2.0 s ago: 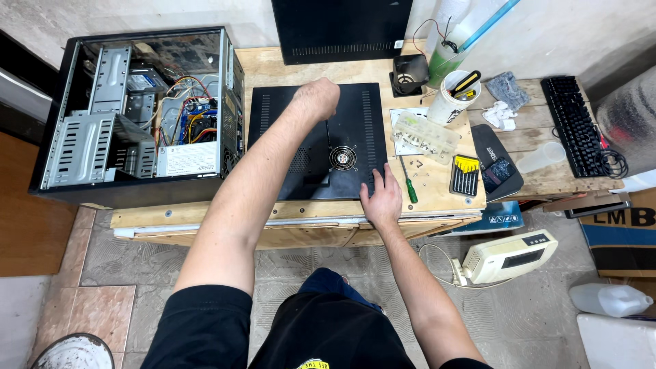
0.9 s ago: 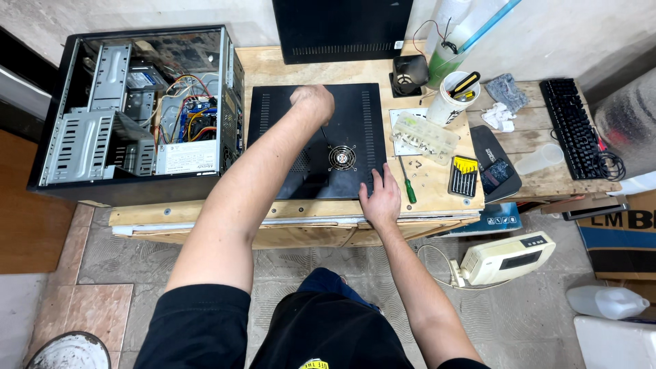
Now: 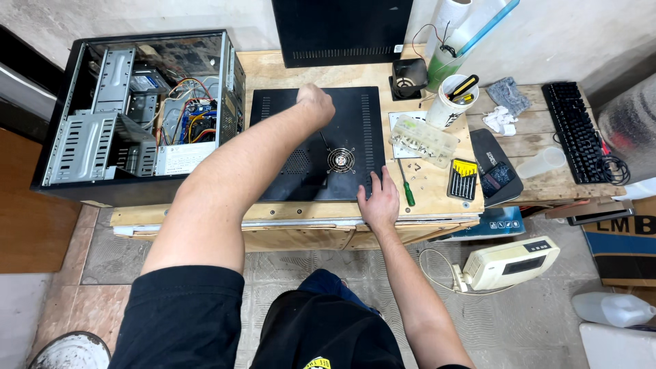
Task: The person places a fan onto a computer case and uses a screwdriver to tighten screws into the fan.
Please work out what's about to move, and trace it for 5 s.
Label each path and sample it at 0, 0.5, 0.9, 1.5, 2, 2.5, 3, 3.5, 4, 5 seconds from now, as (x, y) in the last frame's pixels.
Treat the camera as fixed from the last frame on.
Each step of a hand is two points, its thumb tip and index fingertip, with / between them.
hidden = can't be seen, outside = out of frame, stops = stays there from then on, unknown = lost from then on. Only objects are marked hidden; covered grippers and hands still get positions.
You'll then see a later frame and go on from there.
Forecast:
left hand: (315, 116)/(316, 114) (312, 130)/(311, 127) (315, 136)/(313, 126) (326, 120)/(323, 112) (332, 82)/(324, 95) (338, 98)/(333, 117) (339, 106)/(335, 122) (341, 107)/(334, 123) (343, 110)/(335, 125) (345, 111)/(335, 123)

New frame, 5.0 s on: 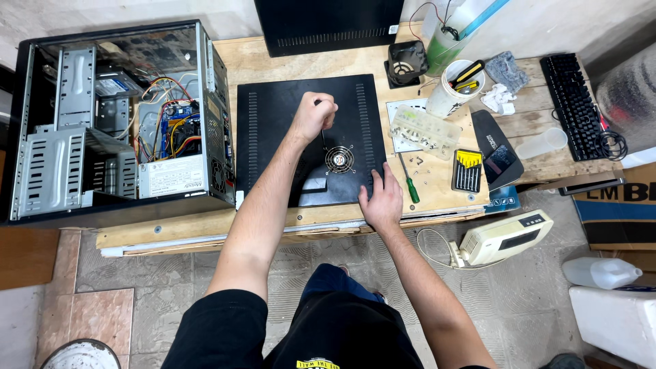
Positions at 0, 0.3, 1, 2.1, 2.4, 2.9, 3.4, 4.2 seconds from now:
red-handled screwdriver: (322, 133) (323, 134) (322, 138) (357, 144) (383, 152) (406, 162) (405, 158) (407, 177)
black square cooling fan: (407, 63) (407, 63) (407, 63) (407, 63) (407, 63) (407, 63) (407, 63) (429, 49)
left hand: (338, 106)/(328, 120) (338, 108)/(328, 121) (338, 116)/(327, 130) (339, 181)/(342, 168) (355, 202)/(358, 182) (331, 210)/(341, 186) (341, 199)/(350, 175) (343, 179)/(346, 158)
right hand: (362, 187)/(373, 170) (363, 186)/(373, 170) (365, 186)/(377, 169) (348, 177)/(348, 166) (380, 188)/(386, 184) (406, 191)/(413, 190) (408, 179)/(414, 176) (412, 79)/(412, 68)

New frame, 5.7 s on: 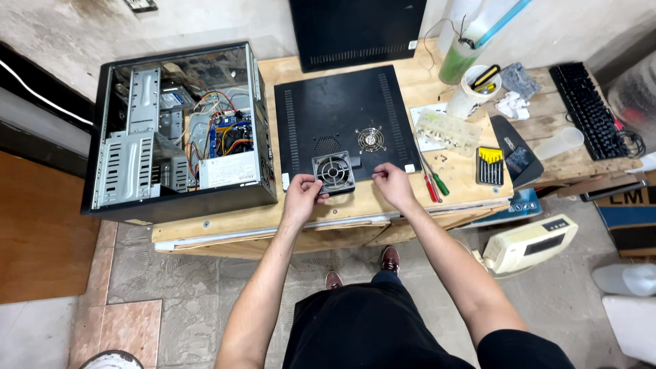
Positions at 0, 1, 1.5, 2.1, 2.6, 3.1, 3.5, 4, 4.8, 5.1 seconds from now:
black square cooling fan: (334, 172) (335, 196) (334, 162) (332, 160) hidden hidden hidden hidden hidden hidden
black case side panel with fan grille: (344, 123) (343, 120) (344, 106) (345, 106) (353, 122) stops
left hand: (320, 182)/(316, 180) (322, 203)/(319, 202) (324, 164)/(321, 162) (313, 163)/(314, 135) (308, 172)/(321, 153) (314, 178)/(321, 159) (328, 159)/(317, 153) (318, 152)/(295, 139) (319, 154)/(315, 141) (319, 155)/(317, 141)
right hand: (376, 178)/(373, 170) (379, 167)/(376, 157) (381, 144)/(381, 138) (384, 146)/(386, 143) (387, 170)/(382, 153) (382, 175)/(375, 154) (403, 150)/(419, 139) (413, 142)/(426, 134) stops

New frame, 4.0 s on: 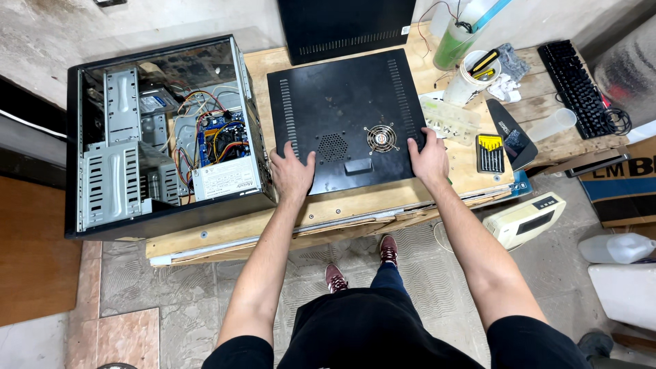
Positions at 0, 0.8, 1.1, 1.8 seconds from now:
left hand: (313, 155)/(288, 143) (315, 158)/(310, 143) (315, 158)/(311, 144) (319, 165)/(326, 149)
right hand: (410, 140)/(423, 130) (409, 141)/(421, 132) (411, 143)/(421, 132) (346, 169)/(350, 145)

